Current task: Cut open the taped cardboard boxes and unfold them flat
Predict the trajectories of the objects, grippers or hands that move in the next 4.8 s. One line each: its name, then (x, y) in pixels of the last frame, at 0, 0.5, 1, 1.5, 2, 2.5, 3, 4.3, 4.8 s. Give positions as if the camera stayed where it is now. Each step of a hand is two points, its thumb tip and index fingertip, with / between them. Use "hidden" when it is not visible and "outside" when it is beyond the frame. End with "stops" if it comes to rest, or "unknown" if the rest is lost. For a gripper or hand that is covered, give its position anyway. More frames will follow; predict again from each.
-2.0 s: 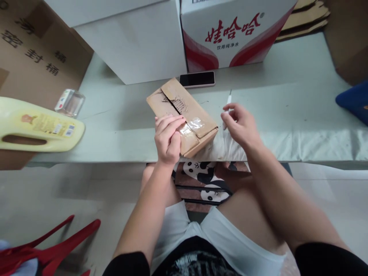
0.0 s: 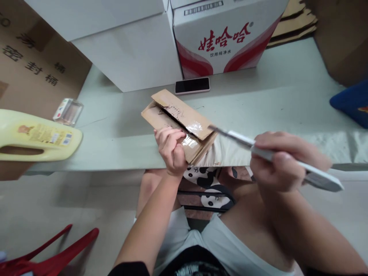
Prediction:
small taped brown cardboard box: (179, 125) (171, 135) (160, 131) (168, 127) (174, 132) (170, 147) (164, 152) (174, 112) (206, 104)
white utility knife: (279, 158) (230, 124) (226, 119) stops
left hand: (178, 145)/(186, 139) (164, 159)/(169, 149) (127, 162)/(142, 152) (137, 154)/(141, 149) (138, 150)/(144, 150) unknown
right hand: (269, 147)/(248, 146) (220, 140)/(220, 127) (197, 150)/(193, 130) (193, 148)/(190, 130) (210, 131)/(209, 136) (220, 135)/(221, 147) (213, 133)/(213, 138) (217, 115)/(216, 123) (237, 120)/(241, 122)

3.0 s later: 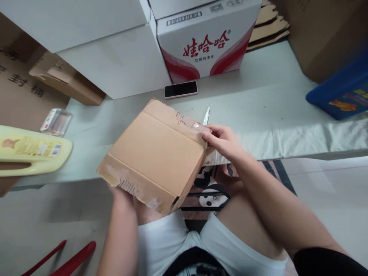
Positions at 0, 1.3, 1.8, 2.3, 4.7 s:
small taped brown cardboard box: (155, 156) (163, 117) (193, 107) (326, 48) hidden
left hand: (108, 164)/(126, 160) (116, 124)/(130, 121) (126, 109)/(145, 110) (127, 109)/(141, 114) (116, 112)/(129, 116)
right hand: (200, 134)/(202, 139) (202, 117)/(203, 125) (221, 121)/(227, 122) (290, 112)/(286, 121) (214, 61)/(210, 64)

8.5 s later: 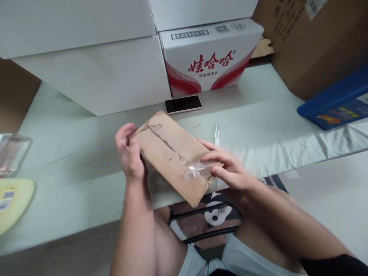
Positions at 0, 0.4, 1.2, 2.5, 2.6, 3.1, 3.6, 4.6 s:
white utility knife: (217, 137) (217, 140) (289, 158) (246, 165) (250, 164) (258, 173) (251, 166) (250, 180)
small taped brown cardboard box: (175, 157) (171, 162) (176, 146) (178, 148) (180, 149) (183, 152) (182, 155) (180, 160)
right hand: (209, 171)/(198, 162) (212, 149)/(213, 145) (268, 154)/(271, 155) (229, 160)/(216, 164) (231, 159)/(218, 164) (235, 165)/(221, 168) (234, 160)/(223, 167) (234, 171)/(219, 176)

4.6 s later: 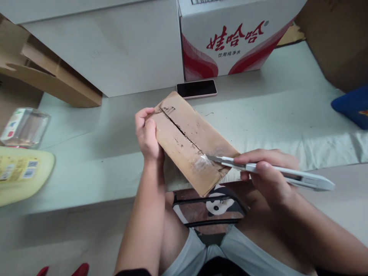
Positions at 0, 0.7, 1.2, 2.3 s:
white utility knife: (273, 172) (292, 174) (296, 145) (239, 114)
small taped brown cardboard box: (193, 143) (196, 146) (193, 147) (204, 136)
right hand: (253, 162)/(234, 165) (256, 161)/(238, 170) (284, 134)/(265, 135) (248, 135)/(238, 122)

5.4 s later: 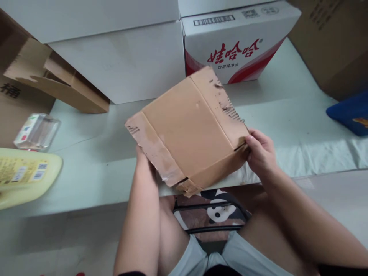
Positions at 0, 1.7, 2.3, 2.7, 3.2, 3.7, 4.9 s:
small taped brown cardboard box: (66, 82) (66, 82) (66, 82) (66, 82) (70, 113) (175, 142) (198, 142)
right hand: (245, 136)/(239, 133) (303, 85)/(306, 88) (193, 120)/(190, 119) (68, 109)/(57, 104) (79, 135)/(76, 135) (205, 146)/(205, 145) (235, 160)/(227, 128)

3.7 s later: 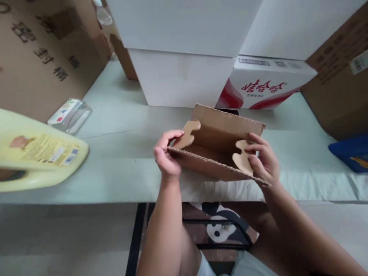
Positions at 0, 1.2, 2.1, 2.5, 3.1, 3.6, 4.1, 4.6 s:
small taped brown cardboard box: (217, 147) (236, 151) (220, 149) (218, 136) (247, 140) (222, 155) stops
left hand: (151, 142)/(182, 137) (212, 135)/(217, 124) (203, 133)/(212, 129) (186, 129)/(194, 124) unknown
right hand: (251, 155)/(247, 154) (283, 170)/(276, 143) (278, 165)/(283, 137) (271, 157)/(256, 139) (275, 166)/(272, 144) (265, 174)/(257, 160) (264, 171)/(254, 171) (263, 175)/(249, 171)

